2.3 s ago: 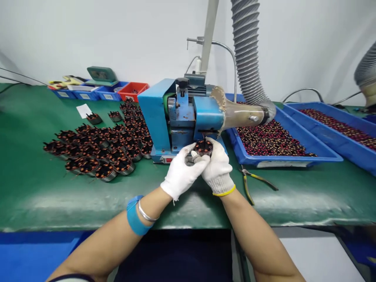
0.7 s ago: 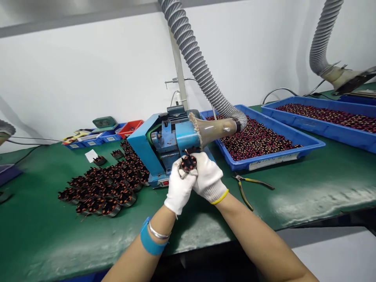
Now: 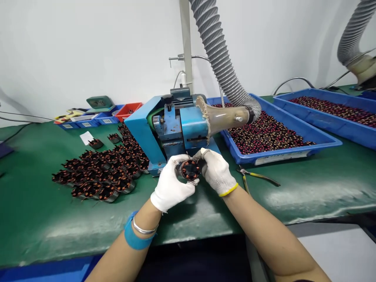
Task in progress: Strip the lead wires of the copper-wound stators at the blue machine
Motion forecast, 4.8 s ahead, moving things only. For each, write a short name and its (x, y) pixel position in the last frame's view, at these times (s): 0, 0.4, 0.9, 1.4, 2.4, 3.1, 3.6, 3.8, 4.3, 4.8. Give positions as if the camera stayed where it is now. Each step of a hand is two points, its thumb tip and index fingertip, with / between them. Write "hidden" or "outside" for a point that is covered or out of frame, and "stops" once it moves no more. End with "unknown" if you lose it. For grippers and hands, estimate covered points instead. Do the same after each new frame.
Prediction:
copper-wound black stator: (190, 169) (191, 159) (197, 149) (198, 149) (169, 165) (176, 167) (176, 167) (177, 169) (177, 170) (175, 176)
left hand: (194, 178)/(187, 157) (192, 166)/(182, 153) (196, 156)/(189, 146) (197, 156)/(191, 145) (176, 174)/(176, 157) (180, 181)/(181, 159) (185, 176)/(175, 154) (185, 178)/(178, 157) (179, 180)/(177, 160) (181, 182)/(172, 166)
right hand: (203, 148)/(195, 158) (180, 167)/(187, 148) (187, 150)/(192, 142) (193, 150)/(195, 142) (181, 184)/(184, 152) (191, 169)/(183, 152) (184, 173)/(186, 153) (187, 175)/(185, 153) (186, 177)/(183, 171) (208, 157)/(207, 161)

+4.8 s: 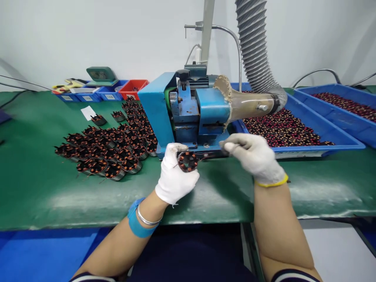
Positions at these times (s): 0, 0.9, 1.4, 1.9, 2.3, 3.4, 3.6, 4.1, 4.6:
copper-wound black stator: (187, 161) (205, 146) (204, 142) (205, 138) (206, 138) (127, 221) (56, 191) hidden hidden
copper-wound black stator: (116, 172) (116, 172) (116, 172) (116, 172) (116, 172) (116, 172) (116, 172) (106, 180) (153, 200)
left hand: (192, 168)/(186, 150) (217, 151)/(206, 134) (217, 145)/(208, 133) (213, 146)/(208, 131) (216, 146)/(211, 131) (139, 220)/(133, 200) (72, 198)/(45, 203) (117, 183)/(103, 170) (151, 202)/(147, 179)
right hand: (227, 145)/(224, 150) (210, 143)/(206, 135) (211, 138)/(206, 134) (213, 135)/(208, 129) (218, 135)/(211, 128) (203, 163)/(194, 159) (197, 169)/(190, 163) (187, 172)/(182, 169) (179, 206)/(171, 172)

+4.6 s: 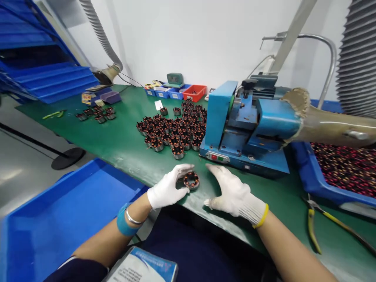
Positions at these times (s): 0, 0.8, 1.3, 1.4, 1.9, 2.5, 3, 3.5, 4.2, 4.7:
copper-wound black stator: (191, 181) (258, 154) (276, 144) (276, 145) (275, 145) (249, 155) (246, 150) (248, 158) (259, 154) (268, 150)
left hand: (185, 184)/(188, 164) (258, 175)/(250, 149) (273, 159)/(261, 141) (274, 161)/(262, 140) (275, 159)/(262, 138) (262, 166)/(248, 141) (254, 159)/(240, 134) (255, 169)/(243, 145) (253, 163)/(249, 145) (257, 155)/(254, 139)
right hand: (208, 199)/(208, 167) (241, 159)/(256, 145) (256, 145)/(269, 139) (255, 145)/(268, 139) (255, 145)/(268, 139) (236, 164)/(254, 140) (258, 157)/(250, 141) (268, 148)/(256, 152) (238, 158)/(249, 142) (253, 148)/(259, 138)

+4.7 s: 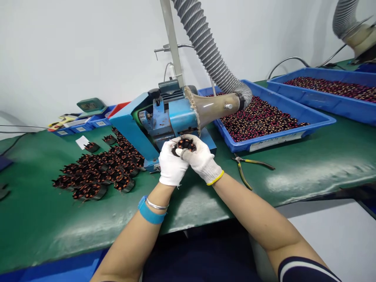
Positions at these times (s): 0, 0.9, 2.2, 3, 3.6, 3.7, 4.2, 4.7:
copper-wound black stator: (186, 146) (164, 161) (174, 165) (182, 149) (185, 150) (180, 156) (173, 158) (178, 160)
left hand: (188, 150)/(180, 139) (185, 168)/(175, 150) (182, 170)/(175, 154) (191, 156)/(178, 140) (189, 160)/(181, 142) (187, 162)/(178, 145) (189, 165)/(178, 148) (189, 164)/(179, 149)
right hand: (177, 150)/(181, 137) (185, 168)/(171, 145) (196, 137)/(198, 145) (173, 157)/(180, 139) (176, 159)/(184, 140) (175, 166)/(180, 142) (193, 149)/(185, 144) (191, 141)/(189, 143)

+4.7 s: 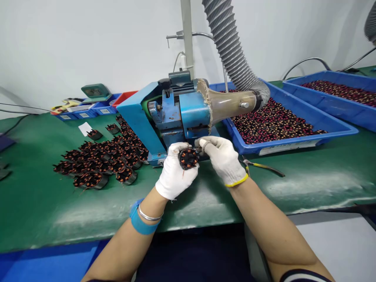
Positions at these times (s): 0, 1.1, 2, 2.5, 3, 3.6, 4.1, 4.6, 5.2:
copper-wound black stator: (188, 158) (199, 142) (146, 212) outside hidden hidden hidden hidden hidden
copper-wound black stator: hidden hidden (79, 188) (79, 188) (79, 188) (86, 200) (134, 202) (190, 143) (192, 138)
left hand: (196, 163)/(188, 147) (207, 148)/(194, 133) (165, 210)/(154, 194) (78, 201)/(48, 205) (99, 193)/(80, 185) (103, 206)/(90, 191) (152, 198)/(133, 190) (197, 153)/(186, 135) (203, 146)/(190, 131)
right hand: (201, 139)/(198, 140) (202, 138)/(195, 135) (197, 152)/(188, 155) (182, 168)/(179, 169) (175, 182)/(171, 180) (172, 185)/(170, 186) (158, 210)/(156, 180) (188, 147)/(193, 136) (198, 136)/(200, 133)

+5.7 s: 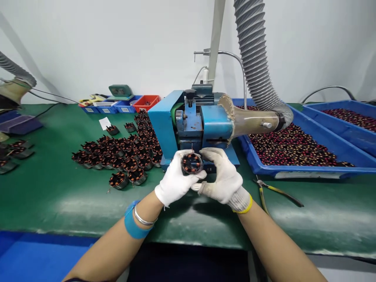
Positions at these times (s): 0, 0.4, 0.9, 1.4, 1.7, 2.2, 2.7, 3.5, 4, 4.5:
copper-wound black stator: (192, 164) (195, 162) (209, 170) (213, 170) (213, 157) (219, 153) (200, 167) (193, 170) (198, 162) (213, 155)
left hand: (204, 172)/(192, 152) (197, 181)/(201, 153) (215, 187)/(205, 160) (216, 178)/(207, 158) (208, 163)/(205, 148) (215, 157)/(211, 143) (206, 174)/(194, 155) (202, 180)/(195, 158) (204, 172)/(193, 149) (216, 162)/(208, 144)
right hand: (193, 184)/(199, 153) (197, 176)/(198, 152) (226, 151)/(220, 158) (221, 150)/(222, 149) (200, 161)/(208, 146) (212, 151)/(215, 143) (198, 179)/(200, 155) (206, 171)/(202, 169) (200, 166)/(203, 150) (218, 151)/(213, 144)

